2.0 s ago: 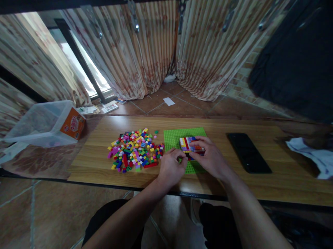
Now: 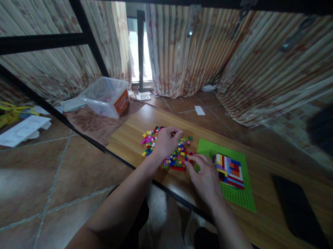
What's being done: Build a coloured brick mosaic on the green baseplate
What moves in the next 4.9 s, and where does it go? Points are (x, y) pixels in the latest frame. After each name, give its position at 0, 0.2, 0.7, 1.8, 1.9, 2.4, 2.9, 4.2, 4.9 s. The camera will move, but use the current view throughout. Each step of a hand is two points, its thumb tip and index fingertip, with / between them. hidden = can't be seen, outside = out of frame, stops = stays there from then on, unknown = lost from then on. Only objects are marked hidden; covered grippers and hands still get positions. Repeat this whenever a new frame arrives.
left hand: (182, 132)/(182, 138) (181, 133)/(180, 142) (192, 138)/(190, 145) (199, 149)/(196, 149) (195, 146)/(194, 145) (196, 148)/(195, 146) (212, 174)/(214, 174) (221, 180)/(218, 177) (217, 172)/(220, 173)
right hand: (187, 162)/(186, 159) (178, 158)/(178, 156) (193, 148)/(189, 149) (197, 149)/(195, 153) (192, 150)/(190, 152) (196, 152)/(191, 151) (242, 155)/(237, 153) (236, 163)/(238, 162) (221, 171)/(237, 158)

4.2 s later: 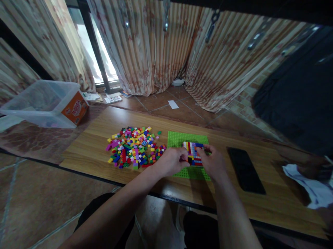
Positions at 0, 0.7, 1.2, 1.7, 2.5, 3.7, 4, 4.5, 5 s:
small magenta brick: hidden hidden hidden hidden hidden hidden hidden (165, 153) (179, 165)
left hand: (188, 165)/(185, 164) (184, 159)/(186, 160) (184, 158)/(187, 160) (184, 159)/(187, 159) (169, 151)/(170, 153) (106, 153)/(108, 150) (103, 150)/(106, 150) (166, 157)/(168, 156) (182, 164)/(183, 162)
right hand: (198, 147)/(201, 146) (189, 158)/(201, 143) (188, 158)/(200, 143) (189, 159)/(198, 145) (187, 151)/(197, 145) (187, 151)/(195, 144) (189, 150)/(195, 144) (194, 148)/(191, 142) (181, 165)/(177, 165)

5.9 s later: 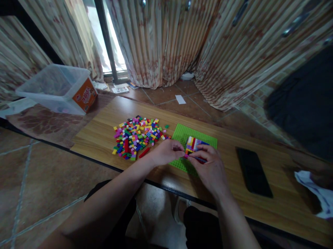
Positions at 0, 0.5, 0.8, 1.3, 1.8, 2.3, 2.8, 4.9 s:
green baseplate with brick mosaic: (194, 149) (194, 149) (194, 150) (200, 162) (198, 158) (189, 149) (179, 149) (188, 150)
left hand: (185, 155)/(185, 156) (187, 155)/(185, 157) (189, 157)/(186, 157) (189, 165)/(190, 163) (186, 147)/(189, 148) (176, 141)/(182, 137) (166, 138)/(172, 135) (162, 159)/(170, 150)
right hand: (189, 156)/(189, 158) (189, 156)/(189, 158) (207, 145)/(206, 142) (209, 147)/(206, 149) (211, 148)/(209, 152) (199, 145)/(197, 150) (188, 143)/(186, 147) unknown

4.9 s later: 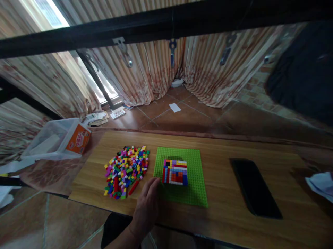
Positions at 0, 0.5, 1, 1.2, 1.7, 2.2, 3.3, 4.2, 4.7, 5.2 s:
red brick: hidden hidden hidden hidden hidden hidden hidden (150, 177) (154, 169) (156, 180)
left hand: (154, 191)/(160, 180) (155, 192)/(162, 180) (158, 200)/(169, 178) (159, 201)/(169, 179) (147, 200)/(153, 187) (120, 188)/(123, 180) (118, 184)/(121, 176) (150, 168)/(152, 173) (155, 173)/(156, 162) (154, 180)/(154, 172)

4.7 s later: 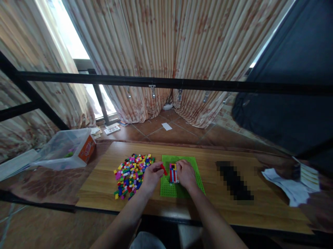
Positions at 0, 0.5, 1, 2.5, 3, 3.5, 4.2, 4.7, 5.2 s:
red brick: (163, 169) (167, 177) (173, 166) (174, 165) stops
left hand: (165, 171)/(164, 164) (167, 175)/(164, 171) (171, 166)/(172, 166) (172, 164)/(173, 165) (171, 164)/(173, 165) (170, 167)/(171, 162) (140, 198)/(140, 193) (148, 191)/(149, 191) (172, 167)/(175, 169)
right hand: (179, 163)/(175, 167) (179, 163)/(174, 166) (190, 163)/(185, 162) (179, 163)/(176, 167) (179, 163)/(176, 167) (181, 164)/(179, 161) (178, 181)/(178, 165) (178, 180)/(179, 163) (184, 170)/(183, 160)

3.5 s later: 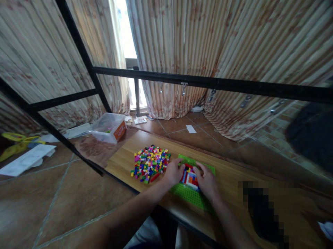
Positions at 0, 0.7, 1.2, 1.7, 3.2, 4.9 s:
long red brick: (155, 177) (155, 177) (158, 177) hidden (188, 169) (187, 170)
left hand: (183, 166)/(186, 162) (149, 182)/(150, 178) (156, 179)/(158, 180) (184, 167)/(187, 170) (186, 164)/(187, 165) (146, 183)/(137, 165)
right hand: (195, 167)/(193, 163) (187, 182)/(191, 167) (188, 181)/(193, 165) (197, 173)/(198, 164) (194, 167)/(190, 167) unknown

